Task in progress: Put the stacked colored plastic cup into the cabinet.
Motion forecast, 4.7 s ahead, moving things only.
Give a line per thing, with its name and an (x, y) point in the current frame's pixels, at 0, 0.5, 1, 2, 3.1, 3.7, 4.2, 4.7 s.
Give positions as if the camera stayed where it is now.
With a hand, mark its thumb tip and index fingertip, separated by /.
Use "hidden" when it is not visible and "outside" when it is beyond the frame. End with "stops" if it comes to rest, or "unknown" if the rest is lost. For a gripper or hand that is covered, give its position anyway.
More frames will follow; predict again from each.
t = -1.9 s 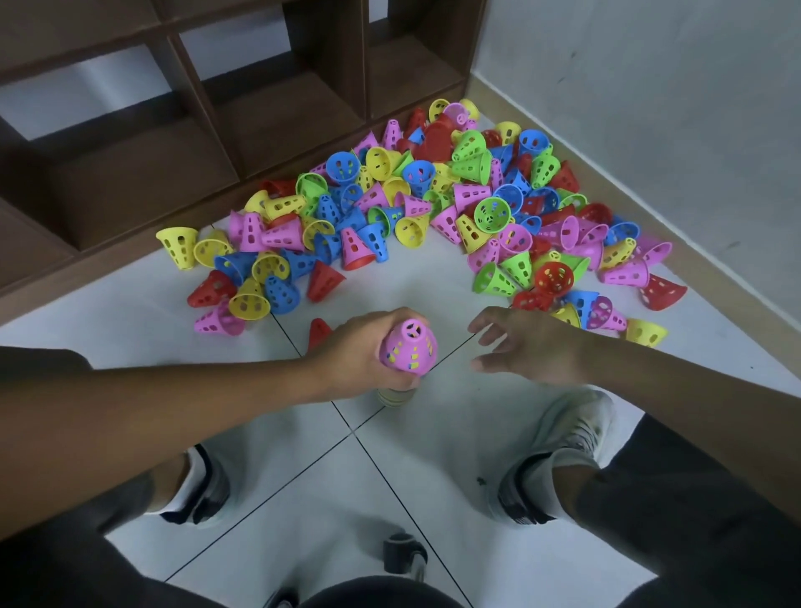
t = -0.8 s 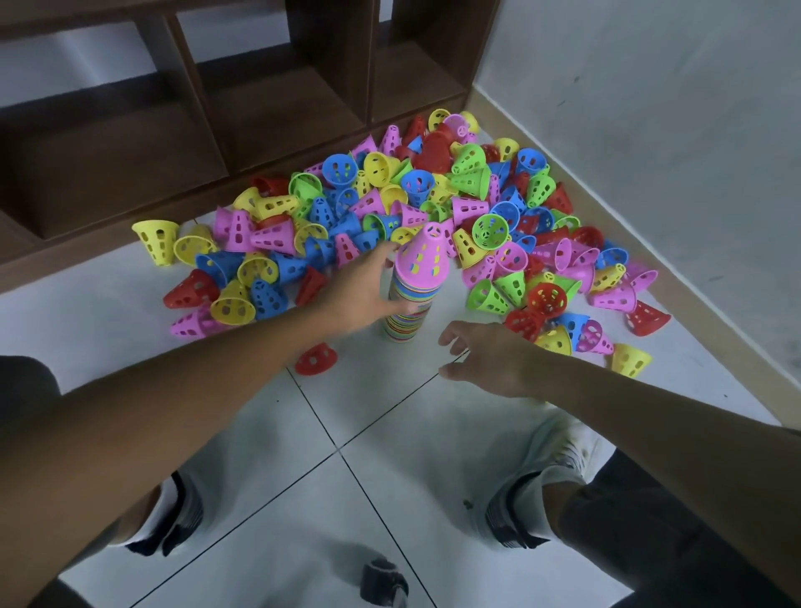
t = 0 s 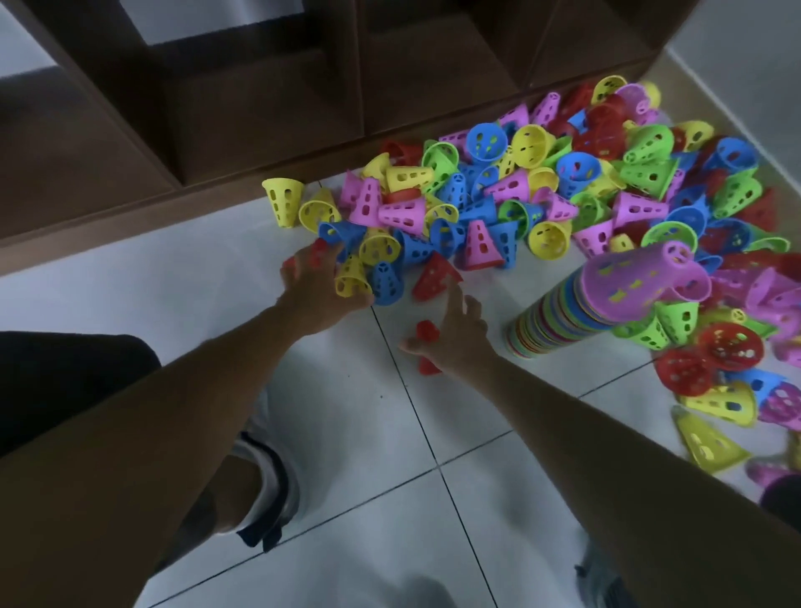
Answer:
red perforated cup: (428, 347) (434, 308) (421, 303) (435, 313) (556, 255) outside outside (777, 361)
red perforated cup: (436, 277) (436, 277) (422, 280) (447, 286) (532, 192) outside outside (750, 238)
red perforated cup: (304, 259) (304, 259) (325, 252) (361, 282) (428, 123) (711, 5) (790, 19) (705, 170)
yellow perforated cup: (352, 278) (352, 278) (359, 290) (374, 315) (401, 153) (609, 65) (690, 66) (640, 191)
blue perforated cup: (386, 283) (386, 283) (384, 279) (401, 313) stops
left hand: (373, 295)/(341, 246) (402, 282)/(365, 251) (391, 275)/(362, 269) (390, 323)/(364, 297) (416, 192)/(402, 152) (735, 132)/(638, 114) (790, 126)/(695, 102) (697, 242)/(620, 205)
right hand: (400, 344)/(453, 277) (425, 304)/(463, 250) (408, 310)/(421, 263) (432, 332)/(435, 284) (512, 271)/(533, 154) outside outside (725, 374)/(729, 191)

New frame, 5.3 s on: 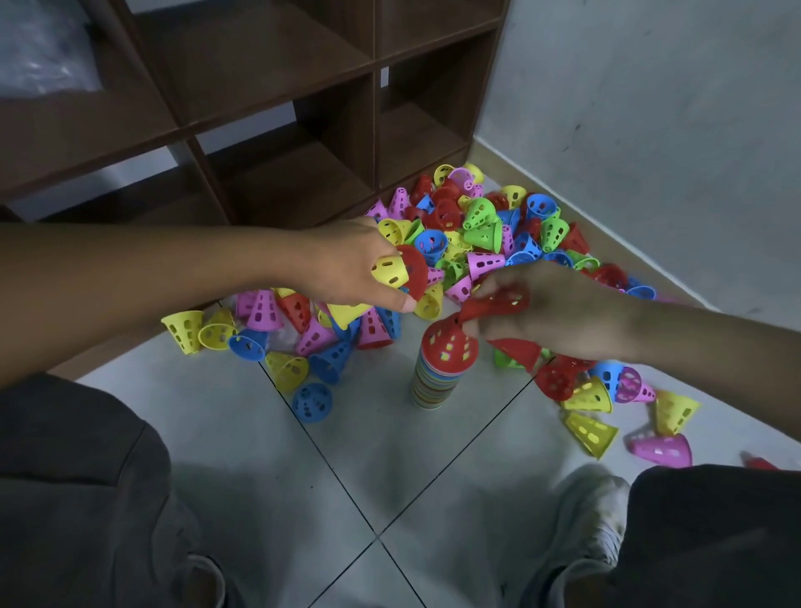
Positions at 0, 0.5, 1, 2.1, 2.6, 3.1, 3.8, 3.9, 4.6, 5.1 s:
red perforated cup: (503, 320) (471, 290) (450, 341) (450, 341) hidden hidden hidden hidden hidden hidden
red perforated cup: (412, 271) (400, 248) (414, 238) (460, 277) (454, 345) (454, 345) (454, 345) hidden hidden hidden
pink perforated cup: hidden hidden hidden (398, 246) (426, 267) (453, 278) (475, 294) (465, 326) hidden hidden
yellow perforated cup: (380, 278) (372, 248) (374, 238) (372, 224) (401, 234) (400, 231) (408, 226) (418, 226) (451, 335) (451, 335)
left hand: (420, 299)/(369, 287) (409, 268)/(381, 267) (410, 260)/(387, 252) (427, 210)/(415, 212) (447, 198)/(459, 211) (448, 198)/(456, 212) (437, 194)/(432, 207) (438, 194)/(444, 206) (473, 281)/(481, 255) (306, 283)/(308, 275)
right hand: (462, 326)/(464, 306) (452, 269)/(453, 243) (464, 224)/(462, 245) (451, 303)/(463, 231) (426, 314)/(433, 237) (464, 315)/(470, 279) (477, 307)/(506, 288) (479, 310)/(488, 276) (487, 313)/(482, 247) (348, 328)/(350, 290)

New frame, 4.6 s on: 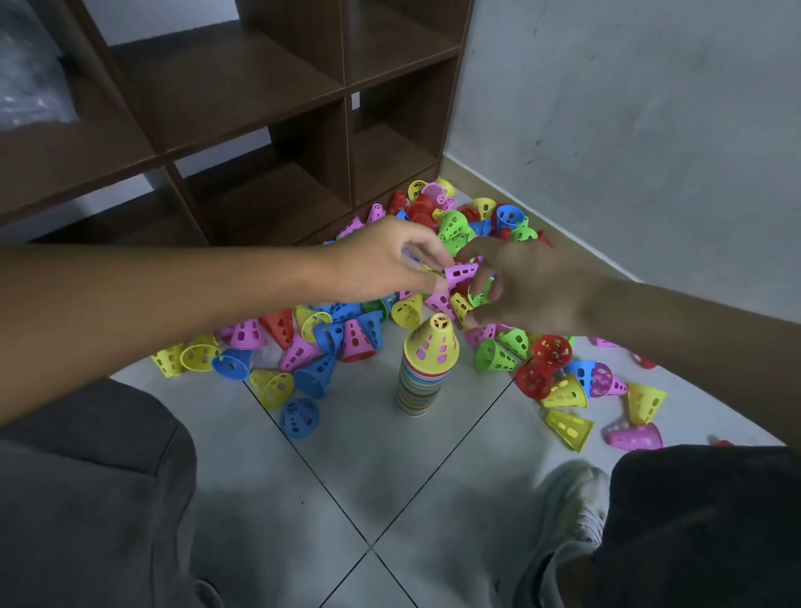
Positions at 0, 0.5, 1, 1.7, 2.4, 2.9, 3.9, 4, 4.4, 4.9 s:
yellow perforated cup: (272, 387) (272, 387) (272, 387) (271, 390) (266, 362) (199, 282) (306, 319) (316, 315) (333, 321) (351, 317)
pink perforated cup: (299, 353) (299, 353) (299, 353) (295, 357) (275, 330) (204, 236) (342, 255) (349, 252) (359, 258) (379, 258)
blue perforated cup: (314, 376) (314, 376) (314, 376) (314, 376) (315, 386) (267, 327) (402, 243) (403, 243) (403, 243) (417, 229)
blue perforated cup: (329, 337) (329, 337) (329, 337) (329, 337) (316, 338) (287, 258) (422, 167) (423, 164) (425, 146) (453, 112)
pink cup with red cup nested inside: (355, 342) (355, 342) (355, 342) (342, 368) hidden hidden (457, 237) (457, 232) (451, 212) (441, 188)
left hand: (446, 288)/(453, 264) (289, 299)/(291, 290) (269, 371)/(278, 329) (287, 384)/(296, 335) (263, 349)/(253, 346) (201, 261)/(186, 261) (327, 288)/(323, 274) (335, 285)/(327, 271) (346, 290)/(342, 275) (367, 282)/(364, 268)
right hand: (461, 317)/(453, 257) (332, 338)/(332, 303) (297, 399)/(316, 337) (322, 377)/(334, 330) (325, 368)/(326, 336) (277, 300)/(293, 259) (428, 219)/(425, 180) (430, 218)/(423, 175) (417, 206)/(424, 153) (427, 187)/(445, 136)

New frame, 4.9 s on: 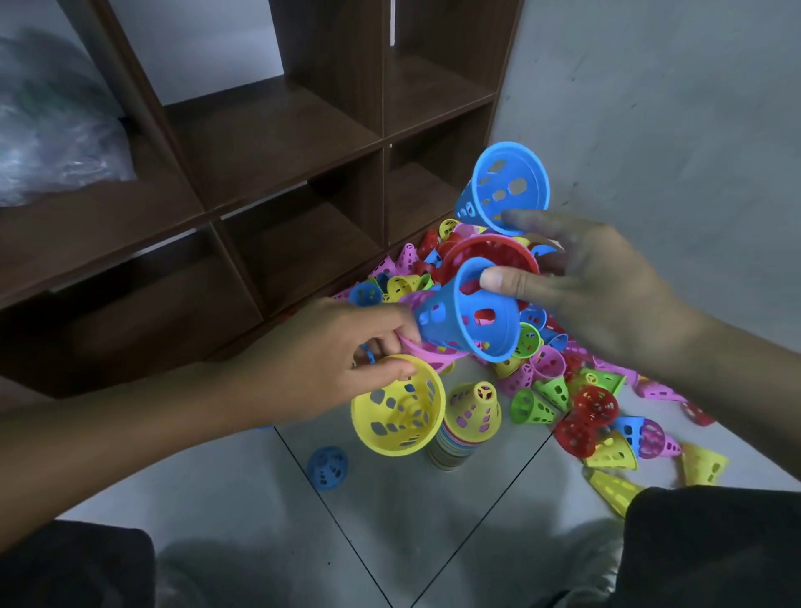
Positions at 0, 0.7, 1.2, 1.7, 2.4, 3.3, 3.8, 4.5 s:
yellow perforated cup: (398, 405) (419, 449) (419, 441) (387, 391) (409, 405) (376, 363) (406, 358) (424, 363)
pink perforated cup: (425, 336) (431, 379) (439, 369) (418, 344) (442, 357) (410, 323) (428, 308) (448, 301)
blue perforated cup: (469, 313) (483, 364) (488, 353) (425, 308) (444, 332) (412, 306) (440, 286) (471, 257)
blue perforated cup: (506, 189) (520, 220) (529, 222) (530, 206) (487, 242) (457, 268) (449, 252) (483, 227)
pink cup with red cup nested inside: (488, 259) (483, 281) (492, 274) (501, 264) (473, 318) (419, 276) (444, 268) (481, 238)
left hand: (415, 366)/(410, 349) (439, 409)/(448, 389) (437, 401)/(433, 387) (400, 359)/(391, 350) (429, 370)/(422, 360) (393, 334)/(395, 319) (419, 326)/(415, 311) (437, 330)/(439, 289)
right hand: (484, 277)/(495, 210) (510, 251)/(486, 257) (532, 247)/(495, 267) (539, 229)/(505, 265) (507, 236)/(480, 260) (460, 285)/(473, 293) (451, 317)/(467, 232) (459, 291)/(469, 224)

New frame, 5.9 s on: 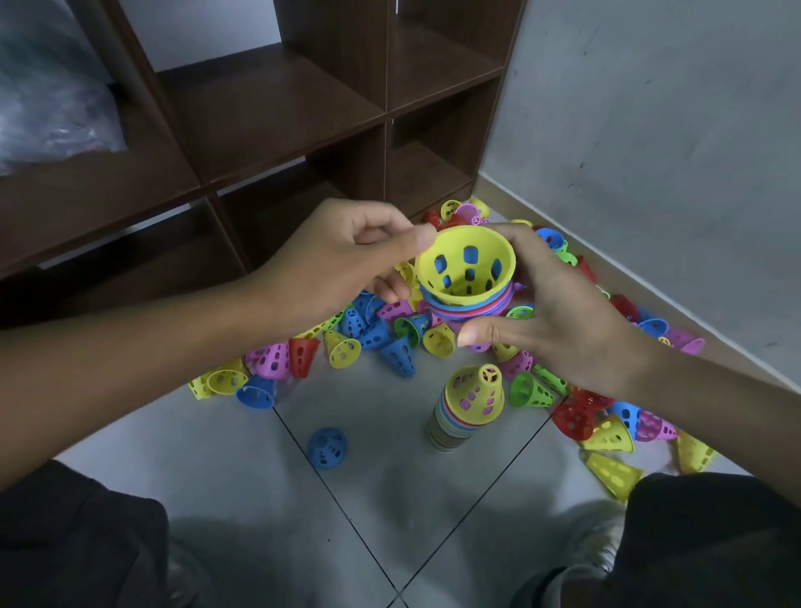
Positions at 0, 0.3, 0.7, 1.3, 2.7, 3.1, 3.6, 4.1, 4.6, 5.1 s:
yellow perforated cup: (464, 267) (489, 253) (493, 237) (507, 302) hidden hidden hidden hidden hidden hidden
pink perforated cup: (471, 320) (469, 308) (452, 291) (446, 274) (483, 388) (487, 394) stops
yellow perforated cup: (609, 436) (609, 436) (609, 436) (609, 436) (609, 436) (609, 436) (609, 436) (609, 436) (621, 451) (605, 441)
left hand: (425, 237)/(425, 253) (432, 230)/(455, 243) (451, 232)/(486, 277) (476, 285)/(469, 273) (482, 429)/(497, 367) (550, 402)/(563, 357) (658, 428)/(659, 403) (624, 475)/(650, 438) (612, 492)/(636, 461) (604, 493)/(613, 455)
right hand: (458, 338)/(461, 240) (472, 299)/(492, 197) (496, 265)/(489, 215) (457, 349)/(474, 289) (573, 368)/(570, 334) (627, 376)/(618, 359) (692, 440)/(688, 398) (688, 510)/(670, 419) (669, 501)/(644, 419) (663, 465)/(650, 418)

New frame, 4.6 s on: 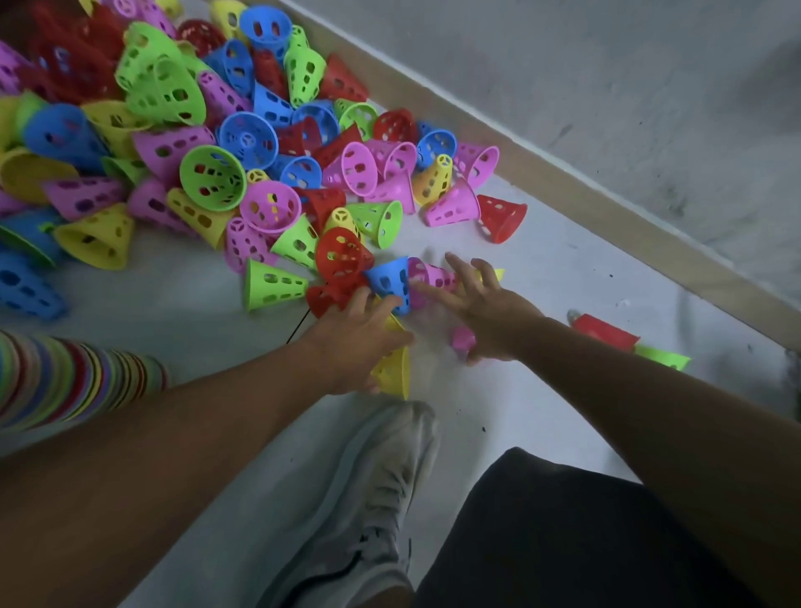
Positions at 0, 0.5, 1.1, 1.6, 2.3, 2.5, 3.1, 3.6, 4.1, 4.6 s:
yellow perforated cup: (393, 371) (377, 367) (375, 382) (378, 343) (225, 219) hidden hidden hidden hidden outside
yellow perforated cup: (393, 326) (372, 320) (376, 324) (349, 297) (109, 136) hidden hidden hidden hidden hidden
red perforated cup: (342, 255) (342, 255) (342, 255) (339, 253) (84, 295) outside hidden hidden hidden hidden
pink perforated cup: (464, 338) (465, 347) (463, 340) (442, 333) (423, 274) (272, 260) hidden hidden outside outside
pink perforated cup: (428, 280) (427, 280) (436, 280) (449, 269) (506, 90) hidden hidden hidden hidden hidden
left hand: (382, 384)/(412, 333) (369, 390)/(384, 335) (373, 386)/(374, 358) (374, 339)/(364, 321) (162, 173)/(117, 180) unknown
right hand: (460, 364)/(417, 275) (453, 323)/(433, 270) (452, 306)/(447, 273) (454, 299)/(454, 287) (452, 175)/(474, 158) (355, 82)/(397, 66) unknown

